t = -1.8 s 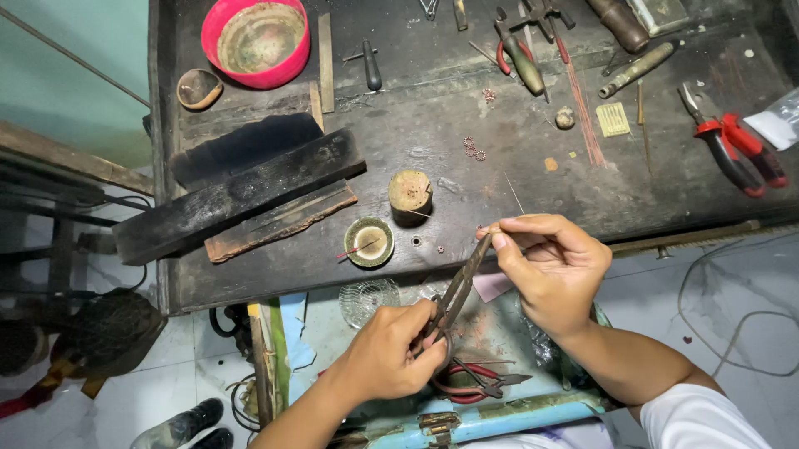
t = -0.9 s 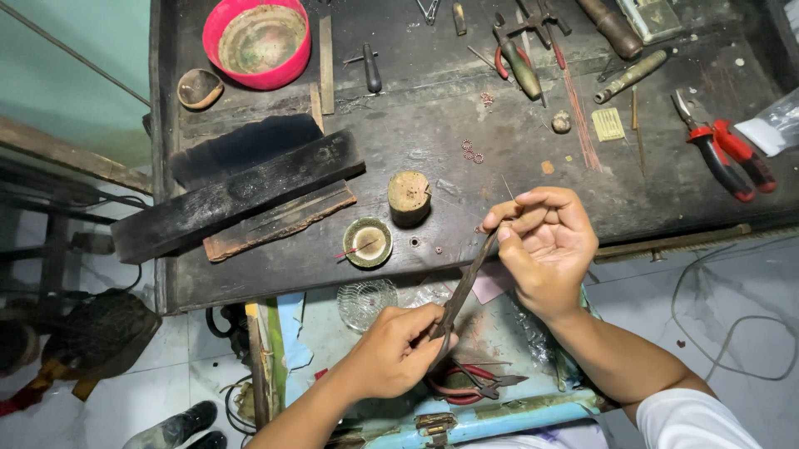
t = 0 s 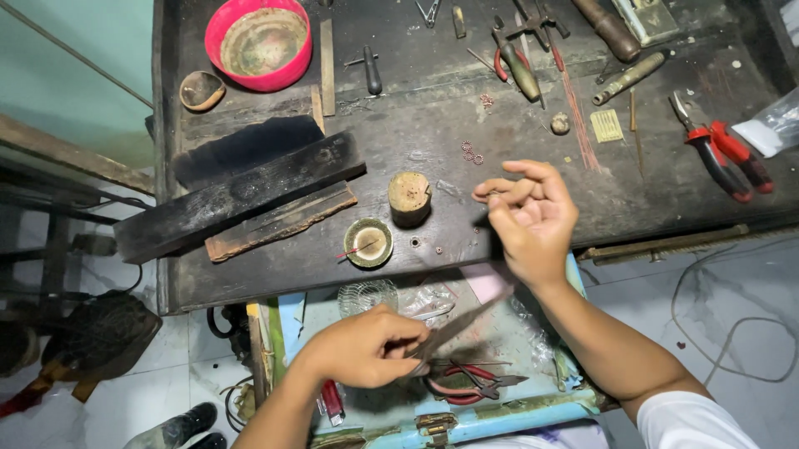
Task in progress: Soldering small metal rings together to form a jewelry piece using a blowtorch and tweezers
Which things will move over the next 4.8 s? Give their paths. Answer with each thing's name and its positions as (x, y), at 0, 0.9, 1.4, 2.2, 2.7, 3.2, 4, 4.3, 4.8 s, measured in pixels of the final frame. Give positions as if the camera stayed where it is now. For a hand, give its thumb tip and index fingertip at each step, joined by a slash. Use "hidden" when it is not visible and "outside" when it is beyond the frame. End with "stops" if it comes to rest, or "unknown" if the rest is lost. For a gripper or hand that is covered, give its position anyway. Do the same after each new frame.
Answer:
dark metal shears: (444, 337) (429, 359) (419, 366) stops
tiny copper wire ring: (488, 200) (436, 259) (429, 286) (414, 299) (413, 298) (416, 305) stops
left hand: (424, 366)/(399, 361) (395, 377)/(389, 366) (442, 327)/(440, 324) (410, 301)/(412, 301) (408, 297)/(417, 299) (412, 308)/(422, 299) (413, 313)/(419, 306) (413, 313)/(426, 307) (414, 312)/(425, 303)
right hand: (495, 196)/(510, 167) (444, 267)/(456, 235) (439, 288)/(447, 275) (415, 302)/(422, 298) (413, 302)/(415, 287) (417, 313)/(420, 295) (416, 316)/(421, 306) (415, 312)/(414, 296) (412, 314)/(411, 300)

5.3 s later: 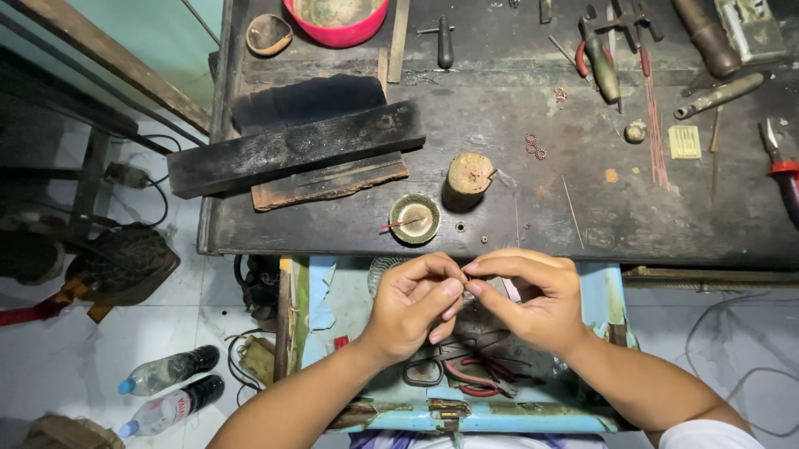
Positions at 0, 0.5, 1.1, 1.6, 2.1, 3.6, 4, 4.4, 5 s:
tiny copper wire ring: (466, 279) (461, 282) (463, 282) (443, 264) (452, 268) (456, 288) (456, 290) (459, 295) (462, 298)
small coiled copper ring: (483, 239) (483, 239) (483, 239) (483, 239) (482, 239) (460, 287) (460, 290) (463, 295) (466, 298)
left hand: (457, 286)/(462, 281) (453, 284)/(453, 286) (449, 281)/(460, 283) (435, 266)/(439, 269) (446, 268)/(448, 272) (454, 288)/(454, 294) (456, 290)/(454, 298) (457, 294)/(457, 298) (457, 301)/(457, 301)
right hand: (469, 280)/(472, 274) (466, 289)/(471, 260) (460, 288)/(469, 277) (524, 223)/(525, 219) (489, 245)/(483, 233) (464, 288)/(465, 284) (464, 289)/(464, 286) (467, 295)/(469, 291) (477, 290)/(476, 292)

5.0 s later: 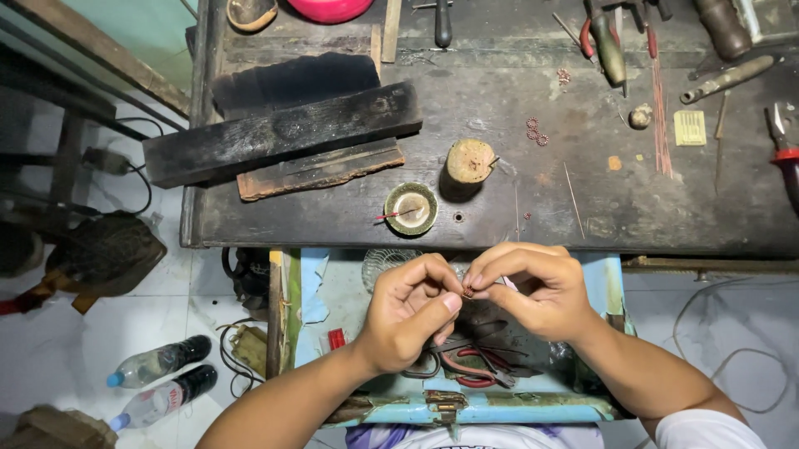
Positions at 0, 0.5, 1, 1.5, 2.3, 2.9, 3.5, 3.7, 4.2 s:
tiny copper wire ring: (463, 294) (474, 299) (474, 301) (472, 295) (463, 286) (490, 228) (497, 222) stops
small coiled copper ring: (467, 293) (476, 299) (475, 301) (473, 295) (464, 286) (460, 273) (456, 262) (486, 249) (507, 247)
left hand: (458, 297)/(457, 297) (466, 306)/(460, 292) (467, 308)/(461, 294) (461, 304)/(461, 293) (458, 290)/(454, 295) (456, 274)/(457, 272) (453, 270)/(456, 270) (472, 282)/(475, 270) (489, 374)/(490, 371)
right hand: (478, 285)/(477, 287) (481, 294)/(482, 290) (477, 296)/(479, 292) (480, 289)/(483, 288) (475, 286)/(475, 281) (499, 234)/(496, 224) (471, 272)/(467, 267) (490, 245)/(486, 248) (522, 239)/(522, 214)

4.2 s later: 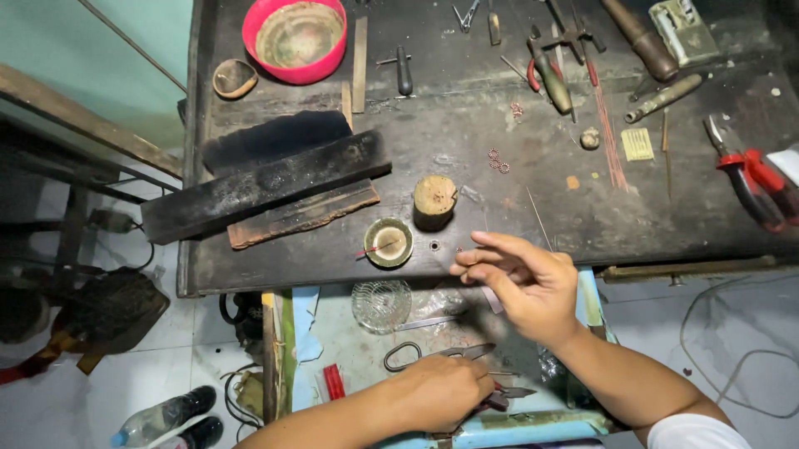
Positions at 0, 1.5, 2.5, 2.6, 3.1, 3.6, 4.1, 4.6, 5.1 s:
pliers with worn reddish handles: (487, 395) (415, 302) (427, 320) (428, 325) (431, 314) (434, 317) (430, 335) stops
small coiled copper ring: (463, 271) (442, 291) (448, 306) (449, 312) (447, 301) (450, 308) (449, 326) stops
left hand: (475, 395)/(477, 392) (430, 304)/(432, 290) (443, 319)/(440, 308) (438, 326)/(437, 315) (430, 309)/(435, 304) (431, 313)/(444, 301) (444, 338)/(445, 322) (446, 341)/(452, 326) (449, 339)/(453, 324)
right hand: (479, 262)/(474, 240) (454, 293)/(465, 267) (452, 310)/(459, 297) (449, 323)/(456, 297) (455, 305)/(461, 295) (452, 310)/(454, 299) (448, 333)/(450, 314) stops

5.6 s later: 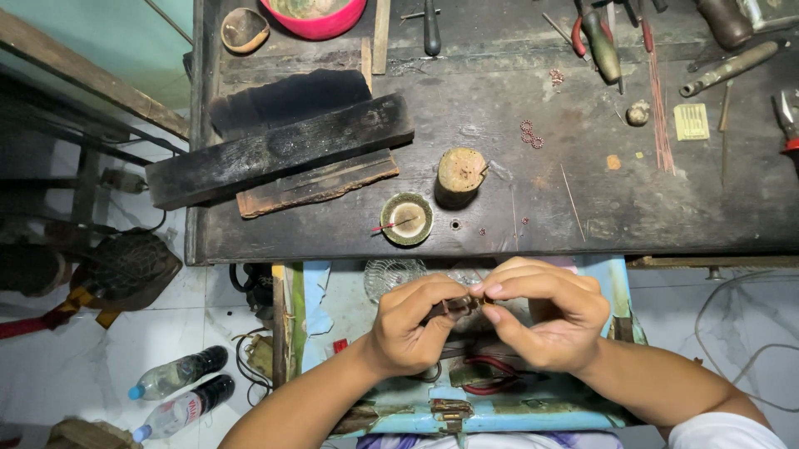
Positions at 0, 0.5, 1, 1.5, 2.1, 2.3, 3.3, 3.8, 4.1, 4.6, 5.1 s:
pliers with worn reddish handles: (452, 306) (453, 313) (453, 327) (454, 327) (456, 332) (456, 332) (458, 336) (452, 343) (450, 350) stops
small coiled copper ring: (481, 301) (475, 309) (473, 325) (473, 326) (475, 332) (475, 332) (476, 336) (469, 344) (467, 353) stops
left hand: (453, 307)/(464, 295) (460, 309)/(469, 298) (468, 326)/(475, 319) (463, 324)/(475, 316) (465, 329)/(476, 325) (467, 330)/(477, 326) (462, 324)/(478, 327) (473, 347)/(468, 336) (475, 358)/(463, 343) (470, 354)/(461, 348) (472, 357)/(457, 349)
right hand: (486, 303)/(493, 293) (475, 312)/(474, 296) (477, 326)/(474, 311) (474, 326)/(473, 312) (478, 333)/(476, 321) (478, 334)/(476, 322) (478, 338)/(477, 323) (463, 352)/(470, 332) (465, 362)/(470, 343) stops

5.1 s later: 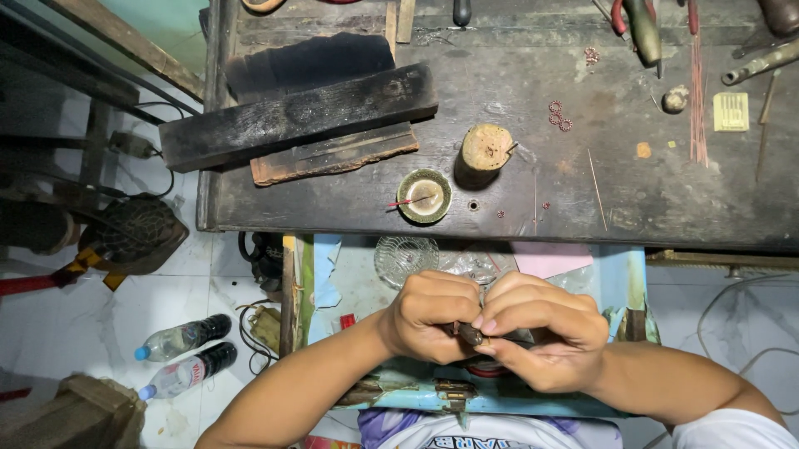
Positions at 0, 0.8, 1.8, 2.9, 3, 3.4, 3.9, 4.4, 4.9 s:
pliers with worn reddish handles: (466, 332) (463, 327) (482, 279) (471, 314) (471, 318) stops
small coiled copper ring: (484, 337) (482, 333) (514, 258) (493, 313) (494, 318) stops
left hand: (490, 337)/(473, 329) (490, 337)/(474, 324) (489, 292)/(500, 293) (479, 324)/(489, 308) (480, 330)/(486, 313) stops
right hand: (481, 344)/(486, 328) (481, 340)/(484, 323) (512, 263)/(524, 252) (490, 323)/(496, 300) (493, 327)/(499, 309) (493, 330)/(500, 315) stops

